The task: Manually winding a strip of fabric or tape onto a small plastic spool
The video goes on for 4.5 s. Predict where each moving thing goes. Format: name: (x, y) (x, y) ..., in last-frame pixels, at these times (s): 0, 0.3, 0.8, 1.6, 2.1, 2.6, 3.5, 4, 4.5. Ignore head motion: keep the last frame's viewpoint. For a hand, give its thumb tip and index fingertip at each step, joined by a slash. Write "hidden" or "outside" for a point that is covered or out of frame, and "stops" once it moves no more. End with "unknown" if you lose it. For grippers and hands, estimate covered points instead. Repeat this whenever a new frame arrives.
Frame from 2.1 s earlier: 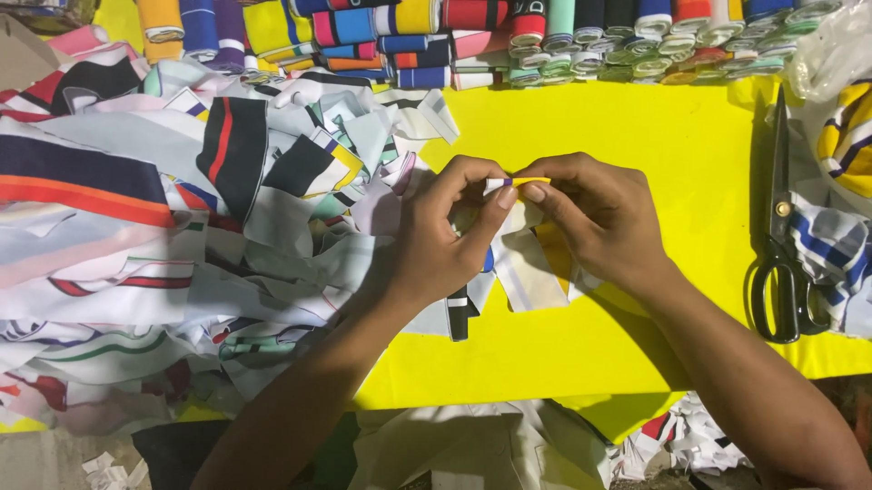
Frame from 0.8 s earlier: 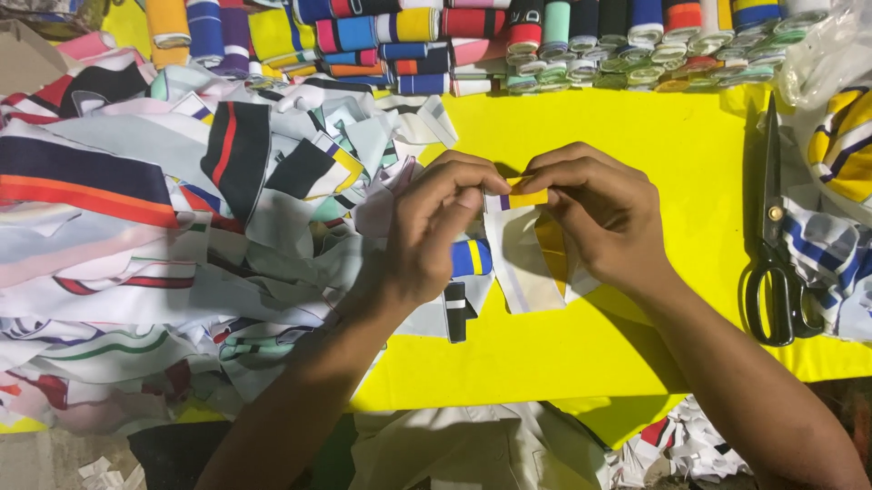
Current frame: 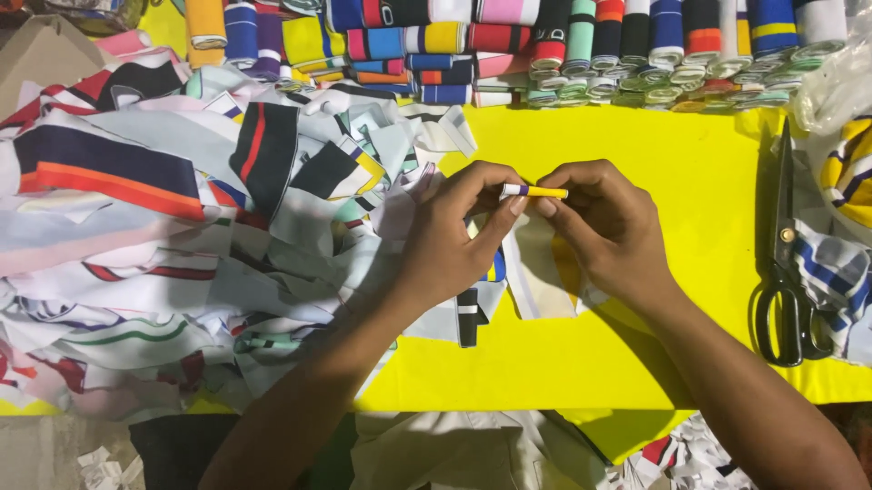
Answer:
yellow, purple and white fabric strip roll: (534, 192) (534, 192) (505, 193) (502, 190) (506, 194) (509, 192) (504, 188) (507, 187) (503, 201)
left hand: (519, 206)/(521, 184) (513, 203)/(523, 184) (466, 190)/(494, 181) (491, 199)/(493, 181) (496, 205)/(499, 182) (488, 200)/(497, 183) (496, 204)/(499, 178) (489, 201)/(492, 179) (464, 191)/(492, 183)
right hand: (547, 205)/(546, 183) (552, 202)/(549, 184) (535, 196)/(516, 178) (522, 208)/(512, 180) (526, 207)/(515, 183) (527, 207)/(519, 183) (519, 206)/(511, 174) (525, 207)/(516, 179) (535, 210)/(515, 186)

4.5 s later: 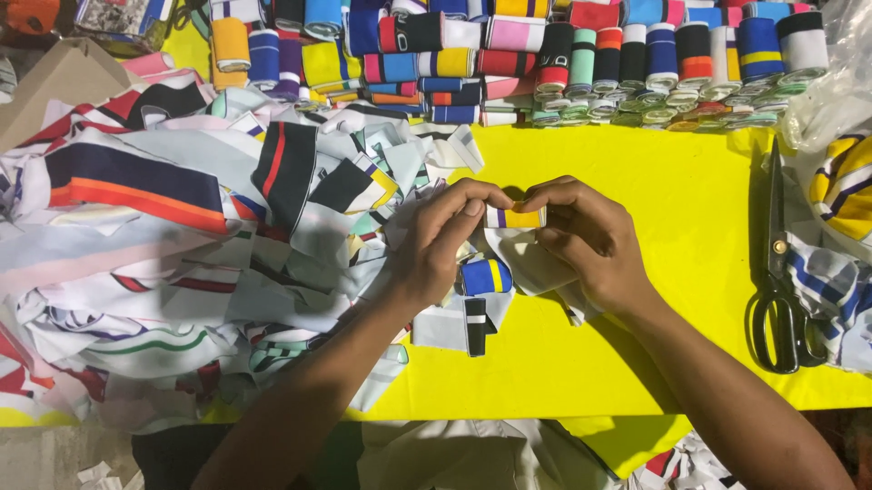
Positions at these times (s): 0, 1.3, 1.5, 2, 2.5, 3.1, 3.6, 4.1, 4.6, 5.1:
yellow, purple and white fabric strip roll: (515, 216) (519, 208) (518, 205) (518, 219) (512, 198) (513, 204) (519, 205) (520, 213) (523, 206) (524, 207)
left hand: (479, 208)/(505, 200) (504, 216)/(510, 201) (500, 212)/(507, 197) (492, 218)/(508, 205) (509, 216)/(502, 184) (506, 217)/(504, 187) (511, 220)/(511, 197) (487, 213)/(508, 203) (513, 221)/(512, 192) (512, 223)/(513, 197)
right hand: (545, 225)/(525, 202) (533, 227)/(528, 203) (531, 228)/(525, 202) (548, 220)/(531, 206) (548, 210)/(547, 157) (529, 221)/(530, 161) (534, 222)/(527, 192) (543, 221)/(533, 200) (535, 218)/(527, 192) (542, 216)/(535, 194)

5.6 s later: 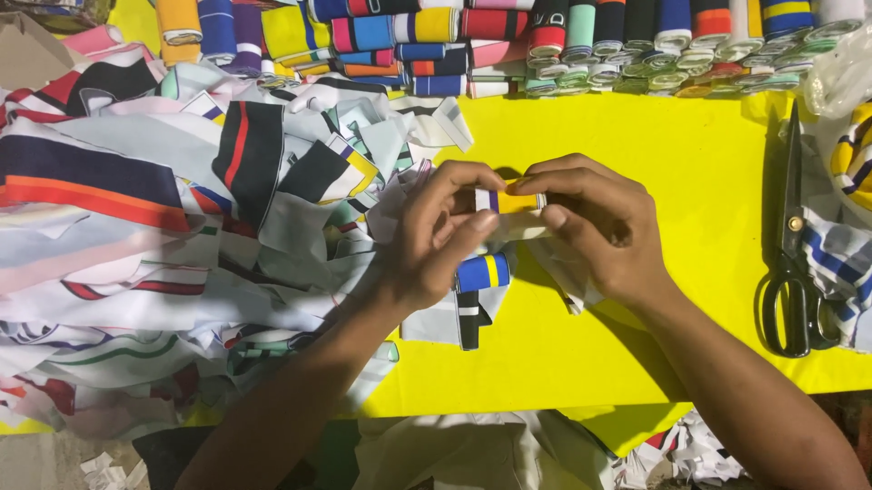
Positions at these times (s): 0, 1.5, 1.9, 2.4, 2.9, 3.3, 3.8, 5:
left hand: (485, 222)/(497, 181) (495, 212)/(505, 190) (471, 202)/(495, 176) (501, 210)/(502, 187) (503, 202)/(507, 191) (498, 207)/(503, 180) (475, 199)/(495, 167) (508, 219)/(510, 189)

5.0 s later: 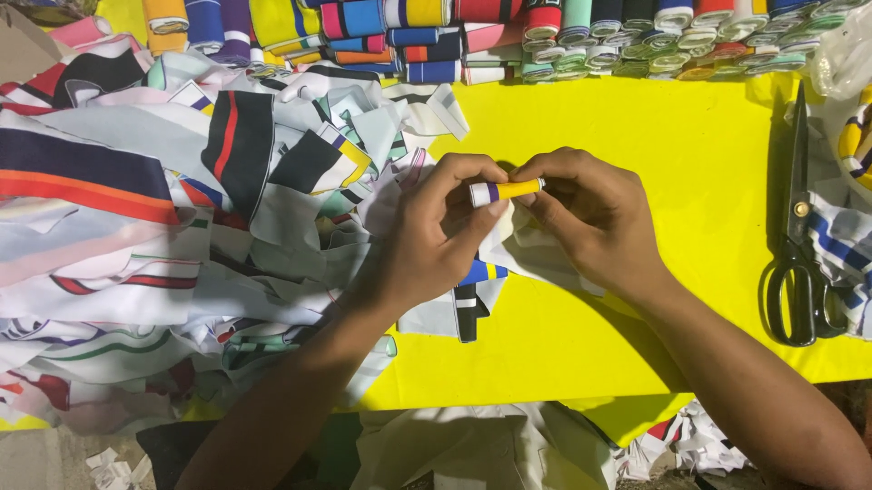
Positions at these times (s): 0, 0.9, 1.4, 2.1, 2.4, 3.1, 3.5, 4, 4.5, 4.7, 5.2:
yellow, purple and white fabric strip roll: (507, 191) (505, 184) (507, 184) (511, 185) (510, 180) (507, 179) (507, 178) (513, 181) (505, 167) (505, 168) (508, 176)
left hand: (501, 207)/(504, 177) (500, 199)/(502, 173) (500, 202)/(503, 171) (479, 208)/(490, 154) (494, 197)/(497, 172) (494, 196)/(497, 170) (493, 192)/(493, 166) (489, 207)/(488, 156) (493, 194)/(487, 153) (496, 192)/(493, 154) (493, 194)/(496, 167)
right hand: (529, 192)/(520, 171) (528, 195)/(522, 172) (527, 197)/(518, 171) (537, 196)/(524, 171) (528, 193)/(527, 160) (523, 194)/(517, 167) (523, 192)/(516, 165) (533, 192)/(523, 166) (533, 178)/(518, 128) (529, 185)/(515, 131) (518, 190)/(508, 156)

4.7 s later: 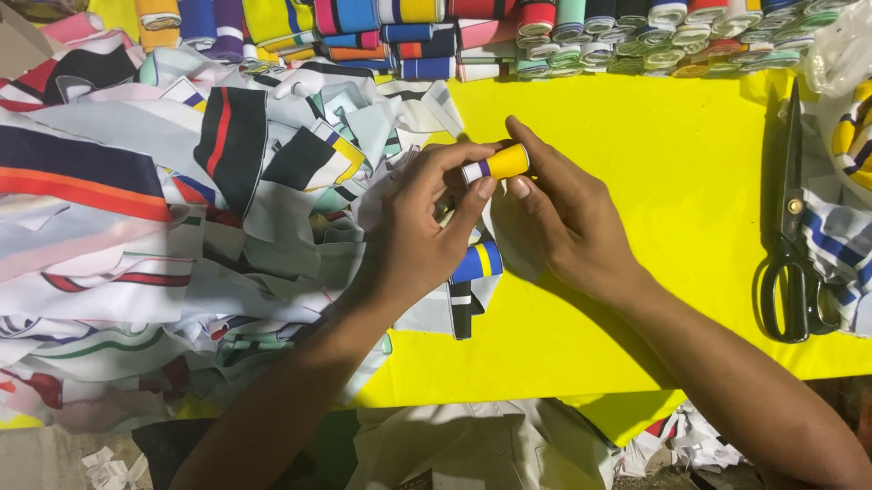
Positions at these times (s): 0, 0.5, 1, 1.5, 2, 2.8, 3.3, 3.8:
left hand: (488, 190)/(485, 152) (484, 193)/(487, 165) (479, 197)/(487, 169) (492, 199)/(487, 169) (485, 196)/(485, 167) (478, 191)/(480, 159) (482, 193)/(485, 164) (511, 208)/(490, 153)
right hand: (521, 183)/(506, 129) (510, 188)/(499, 154) (517, 194)/(505, 168) (516, 187)/(512, 144) (513, 188)/(503, 160) (522, 182)/(508, 159) (526, 189)/(519, 161) (522, 185)/(502, 169)

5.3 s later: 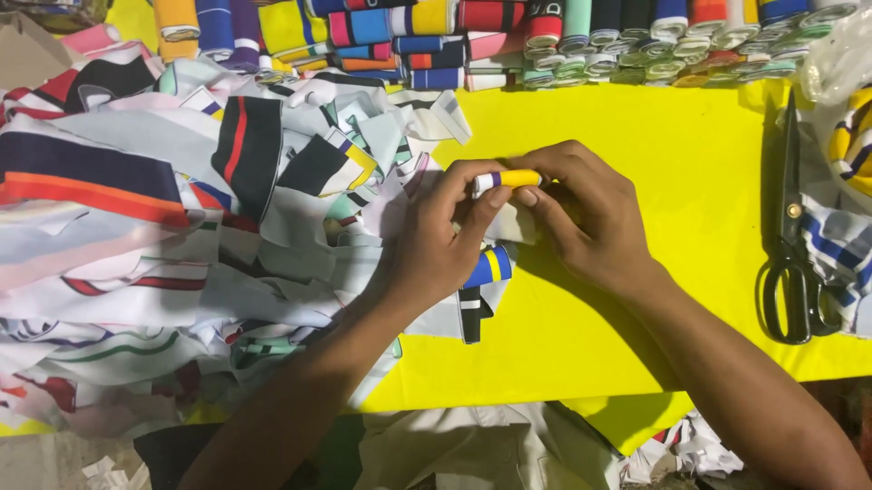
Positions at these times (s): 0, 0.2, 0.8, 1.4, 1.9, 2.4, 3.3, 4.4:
right hand: (525, 189)/(514, 153) (531, 188)/(521, 164) (536, 190)/(521, 173) (523, 186)/(512, 159) (527, 187)/(518, 162) (530, 192)/(520, 161) (525, 182)/(512, 151) (529, 195)/(515, 172)

